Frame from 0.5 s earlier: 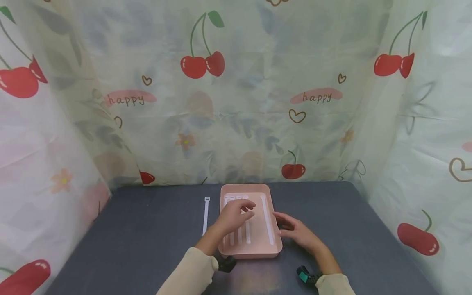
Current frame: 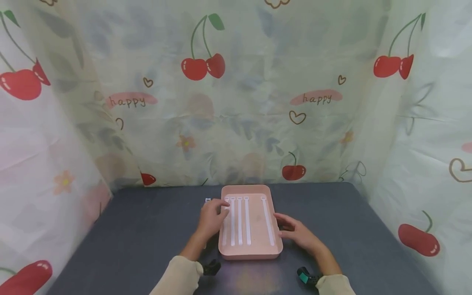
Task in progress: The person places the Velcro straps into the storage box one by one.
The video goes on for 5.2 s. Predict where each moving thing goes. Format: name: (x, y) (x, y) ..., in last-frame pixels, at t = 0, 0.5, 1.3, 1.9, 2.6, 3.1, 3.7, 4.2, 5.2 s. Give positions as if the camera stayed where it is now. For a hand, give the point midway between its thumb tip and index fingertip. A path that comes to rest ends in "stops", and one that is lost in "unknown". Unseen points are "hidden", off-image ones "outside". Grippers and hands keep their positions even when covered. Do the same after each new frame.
left hand: (229, 205) (220, 207) (210, 213) (209, 211) (207, 211) (208, 215) (208, 215) (208, 210) (219, 199)

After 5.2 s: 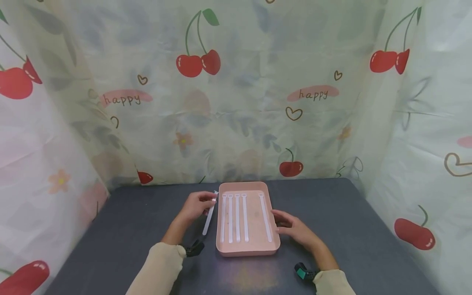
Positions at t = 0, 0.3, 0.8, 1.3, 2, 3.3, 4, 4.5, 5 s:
white Velcro strap: (210, 213) (217, 209) (229, 211) (242, 215) (253, 222) (254, 224) (254, 223) (255, 219) (255, 219)
left hand: (217, 197) (223, 192) (235, 193) (246, 197) (255, 206) (255, 215) (254, 214) (255, 209) (250, 204)

